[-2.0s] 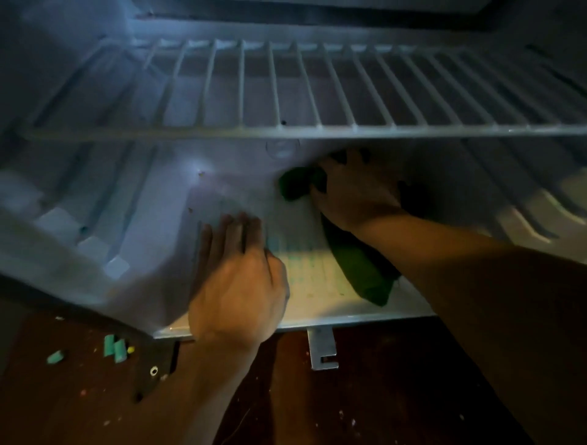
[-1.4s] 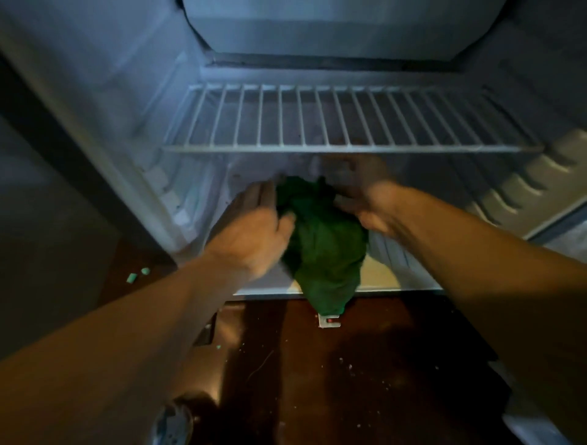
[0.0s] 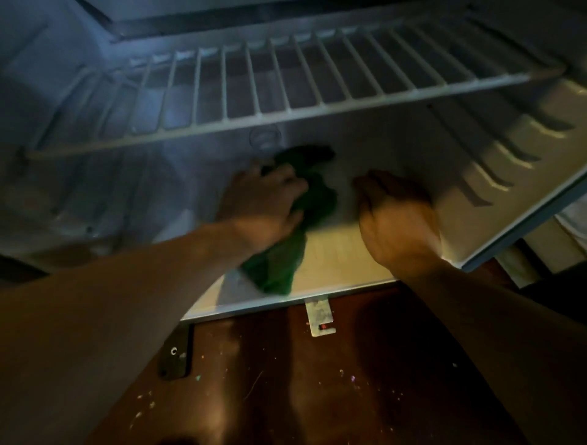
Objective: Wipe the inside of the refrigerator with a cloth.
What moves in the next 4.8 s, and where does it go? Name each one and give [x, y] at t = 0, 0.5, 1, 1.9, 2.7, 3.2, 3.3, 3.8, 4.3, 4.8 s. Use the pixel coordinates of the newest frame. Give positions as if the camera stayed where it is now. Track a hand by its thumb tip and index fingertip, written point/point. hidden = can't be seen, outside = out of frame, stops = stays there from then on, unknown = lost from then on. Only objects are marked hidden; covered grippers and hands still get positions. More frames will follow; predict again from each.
green cloth: [289, 225] [267, 213] [268, 218] [246, 218] [245, 215] [256, 225] [258, 213] [283, 235] [343, 252] [345, 228]
left hand: [300, 214]/[294, 197] [279, 193]/[265, 172] [279, 202]/[268, 186] [255, 187]/[245, 182] [258, 179]/[241, 172] [269, 198]/[265, 192] [261, 180]/[257, 176] [309, 196]/[295, 186] [237, 233]/[228, 215] [233, 221]/[223, 208]
right hand: [367, 203]/[362, 187] [365, 196]/[364, 183] [362, 198]/[360, 184] [364, 202]/[360, 183] [360, 206]/[368, 196] [361, 205]/[362, 180] [365, 201]/[366, 182] [363, 201]/[370, 174] [264, 231]/[280, 203] [302, 184]/[312, 162]

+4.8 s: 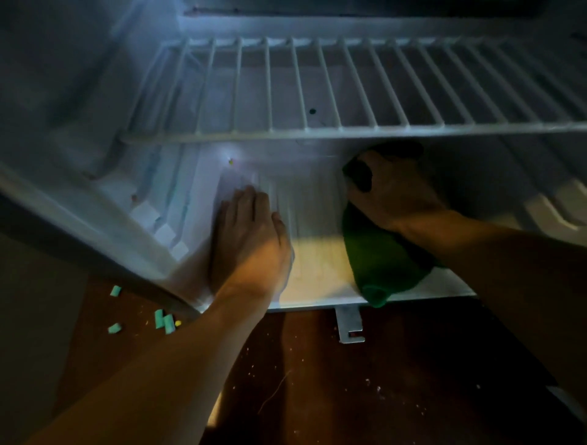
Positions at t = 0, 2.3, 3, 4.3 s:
green cloth: [381, 237] [307, 258] [311, 281] [430, 269]
left hand: [271, 216]/[258, 200] [258, 178]/[252, 173] [320, 238]/[279, 195] [291, 244]/[272, 213]
right hand: [344, 187]/[354, 165] [268, 189]/[278, 179] [343, 173]/[329, 171] [382, 274]/[363, 262]

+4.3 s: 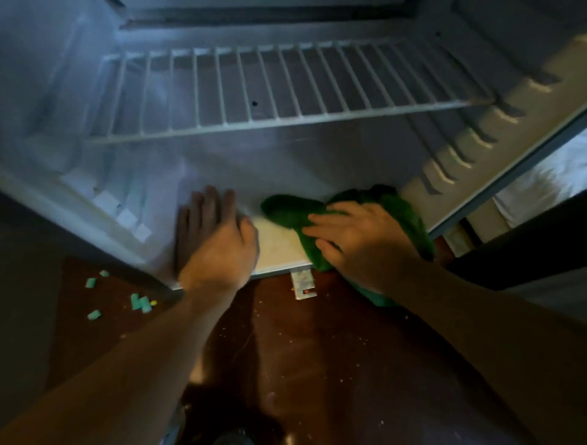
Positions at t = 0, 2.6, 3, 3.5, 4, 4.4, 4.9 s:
green cloth: [358, 229] [184, 298] [150, 302] outside [118, 228] [129, 232] [176, 244]
right hand: [320, 238]/[307, 231] [161, 217]/[161, 209] [139, 190]/[119, 180] unknown

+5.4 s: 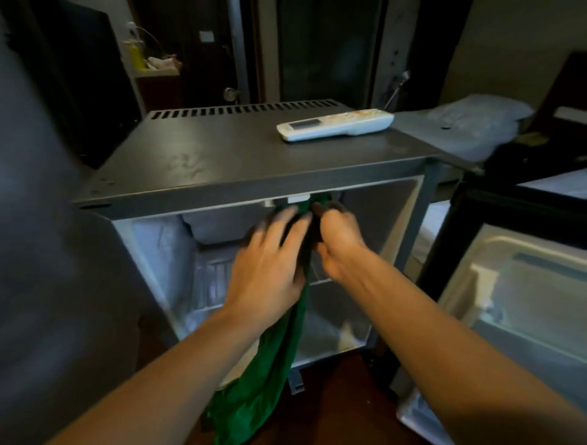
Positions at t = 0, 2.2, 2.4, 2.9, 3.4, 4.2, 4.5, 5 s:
green cloth: [273, 344] [361, 301] [360, 319] [367, 344] [356, 343] outside hidden outside
mini refrigerator door: [514, 312] [514, 312] [514, 312] [514, 312] [514, 312] [514, 312] [514, 312] outside
left hand: [298, 273]/[306, 218] [345, 227]/[335, 230] [348, 241]/[340, 245] [351, 278]/[353, 288] [354, 294]/[353, 298] outside unknown
right hand: [309, 210]/[302, 204] [390, 151]/[417, 131] [391, 150]/[420, 138] [393, 149]/[422, 141] [391, 153]/[424, 140] outside unknown

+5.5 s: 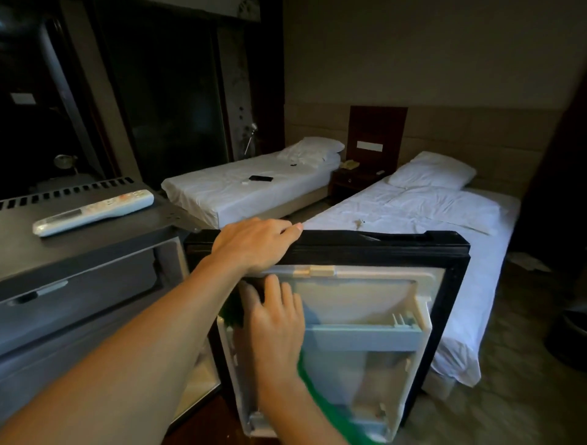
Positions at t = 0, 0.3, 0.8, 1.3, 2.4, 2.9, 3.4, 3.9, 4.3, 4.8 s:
green cloth: [307, 385] [364, 370] [343, 372] [324, 358] [359, 279] [341, 332] [329, 337] [384, 346] [334, 342] [362, 332]
mini refrigerator door: [330, 338] [326, 331] [323, 318] [317, 307] [310, 307] [310, 308] [311, 305] [308, 305] [304, 298] [306, 300]
left hand: [299, 220]/[293, 238] [299, 218]/[293, 239] [299, 213]/[291, 228] [297, 208]/[289, 222] [287, 214]/[289, 226] [285, 213]/[289, 221] [286, 208]/[285, 222] [281, 210]/[282, 230] stops
right hand: [233, 310]/[237, 289] [382, 304]/[393, 279] [282, 294]/[281, 280] [276, 284]/[279, 271] [330, 247]/[347, 224] [348, 288]/[347, 259] [261, 293]/[257, 274] [383, 264]/[389, 240] [267, 299]/[267, 286] [364, 257]/[370, 251]

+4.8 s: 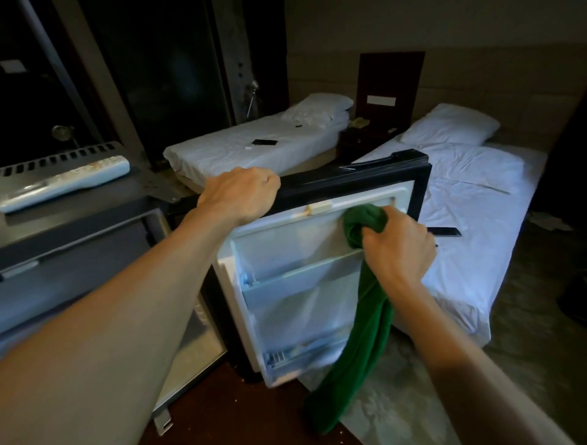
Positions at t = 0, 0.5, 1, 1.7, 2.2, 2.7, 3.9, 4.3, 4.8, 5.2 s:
green cloth: [367, 307] [315, 297] [354, 341] [290, 310] [331, 293] [344, 310] [361, 310] [341, 297] [343, 342] [346, 311]
mini refrigerator door: [310, 271] [311, 261] [312, 259] [308, 251] [298, 257] [303, 260] [316, 266] [311, 260] [307, 254] [302, 257]
left hand: [271, 171]/[272, 195] [286, 168]/[272, 161] [333, 265]/[315, 268] [329, 261]/[316, 259] [325, 260]/[320, 256] [327, 264]/[319, 255] [331, 272]/[324, 265] [328, 266]/[322, 260] [327, 260]/[318, 254] [326, 262]/[322, 258]
right hand: [371, 225]/[377, 218] [313, 271]/[317, 241] [363, 281]/[376, 266] [295, 313]/[289, 284] [344, 282]/[358, 273] [357, 294]/[367, 285] [361, 302]/[366, 286] [345, 288]/[355, 270] [297, 312]/[305, 283] [363, 285]/[369, 279]

